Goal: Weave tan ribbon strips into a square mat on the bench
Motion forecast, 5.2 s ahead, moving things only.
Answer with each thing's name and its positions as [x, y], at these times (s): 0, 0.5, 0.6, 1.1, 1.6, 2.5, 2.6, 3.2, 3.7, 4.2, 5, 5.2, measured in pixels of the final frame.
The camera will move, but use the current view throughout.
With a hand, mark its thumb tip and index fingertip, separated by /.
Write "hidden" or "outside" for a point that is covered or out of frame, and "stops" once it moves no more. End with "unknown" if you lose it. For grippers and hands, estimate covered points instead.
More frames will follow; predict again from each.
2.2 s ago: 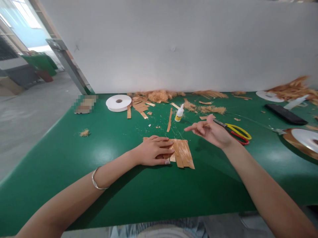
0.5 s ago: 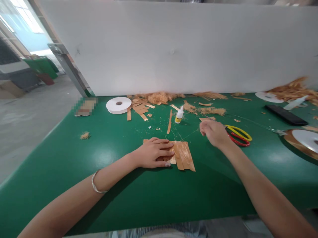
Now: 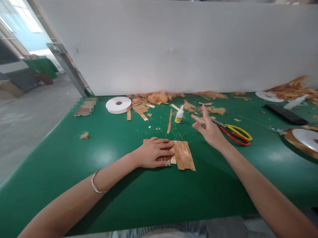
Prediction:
thin tan thread: [191, 130] [191, 129] [187, 133] [184, 135] [193, 130] [193, 128] [194, 128] [201, 124] [198, 122] [206, 122] stops
left hand: [170, 165]/[176, 154] [170, 165]/[176, 154] [170, 165]/[176, 154] [170, 161]/[177, 145] stops
right hand: [193, 122]/[199, 105] [188, 132]/[185, 119] [186, 137]/[185, 128] [185, 133]/[195, 140] [200, 116]/[203, 131] [207, 111]/[203, 123] [210, 111]/[205, 121] [228, 114]/[221, 111] [205, 119]/[206, 107] [217, 112]/[230, 100] [236, 105]/[221, 111] [220, 110]/[218, 103]

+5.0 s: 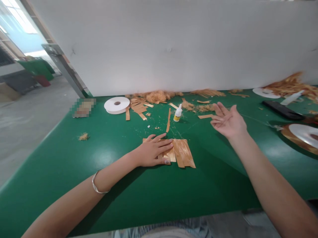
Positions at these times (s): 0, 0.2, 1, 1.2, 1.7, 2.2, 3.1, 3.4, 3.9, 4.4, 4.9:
tan ribbon strip: hidden hidden hidden hidden hidden hidden [171, 148] [169, 147] [167, 149] [165, 143] [169, 144]
thin tan thread: [205, 120] [204, 119] [199, 122] [197, 124] [199, 122] [200, 122] [194, 126] hidden hidden hidden hidden
right hand: [233, 102]/[219, 109] [218, 107]/[215, 101] [210, 109]/[202, 111] [207, 111]/[201, 113] [212, 112]/[211, 112] [216, 112]/[217, 113] [197, 121]/[197, 124] [174, 148]/[172, 148] [169, 154]/[172, 155] [170, 143]/[171, 150] [172, 138]/[171, 145]

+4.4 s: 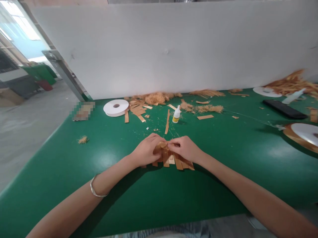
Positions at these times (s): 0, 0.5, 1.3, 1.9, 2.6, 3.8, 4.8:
tan ribbon strip: [163, 145] [168, 146] [168, 145] [171, 151] [173, 154] stops
thin tan thread: hidden hidden hidden [174, 138] [182, 132] [185, 136] [187, 134]
left hand: [158, 152]/[166, 146] [164, 146]/[162, 139] [168, 148]/[164, 140] stops
right hand: [169, 146]/[169, 152] [170, 140]/[170, 147] [170, 144]/[170, 147] [176, 133]/[176, 137] [183, 129]/[184, 131] [189, 136]/[190, 141] [188, 122]/[193, 133]

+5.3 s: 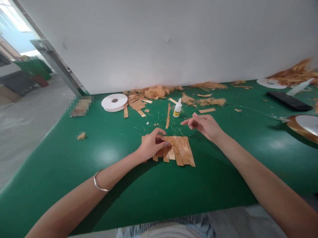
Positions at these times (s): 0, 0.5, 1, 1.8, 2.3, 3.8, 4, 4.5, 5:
right hand: [192, 114]/[190, 125] [199, 110]/[185, 123] [186, 127]/[202, 125] [185, 120]/[191, 128] [194, 113]/[197, 123] [181, 128]/[180, 108] [183, 124]/[184, 105] [190, 115]/[182, 124] [186, 121]/[184, 105]

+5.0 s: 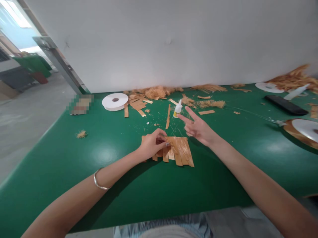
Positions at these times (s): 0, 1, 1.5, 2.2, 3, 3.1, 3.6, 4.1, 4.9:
thin tan thread: [189, 122] [189, 121] [191, 123] [191, 120] [197, 120] [197, 122] [192, 120] [195, 122] [193, 123]
right hand: [186, 122]/[184, 106] [190, 116]/[183, 108] [184, 123]/[184, 110] [188, 119]/[188, 104] [196, 114]/[198, 103] [198, 111]/[192, 106] [186, 122]/[187, 107] [189, 120]/[198, 102] [184, 125]/[188, 104]

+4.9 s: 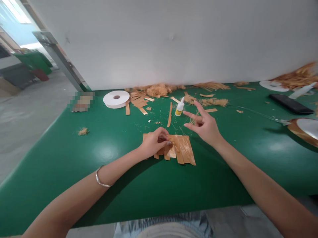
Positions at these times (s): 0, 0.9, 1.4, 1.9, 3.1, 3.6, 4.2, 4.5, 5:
right hand: [187, 123]/[191, 102] [194, 114]/[191, 102] [189, 119]/[199, 99] [200, 107]/[189, 106] [203, 107]/[190, 105] [191, 120]/[198, 100] [199, 110]/[190, 106] [188, 123]/[196, 99] [190, 120]/[201, 100]

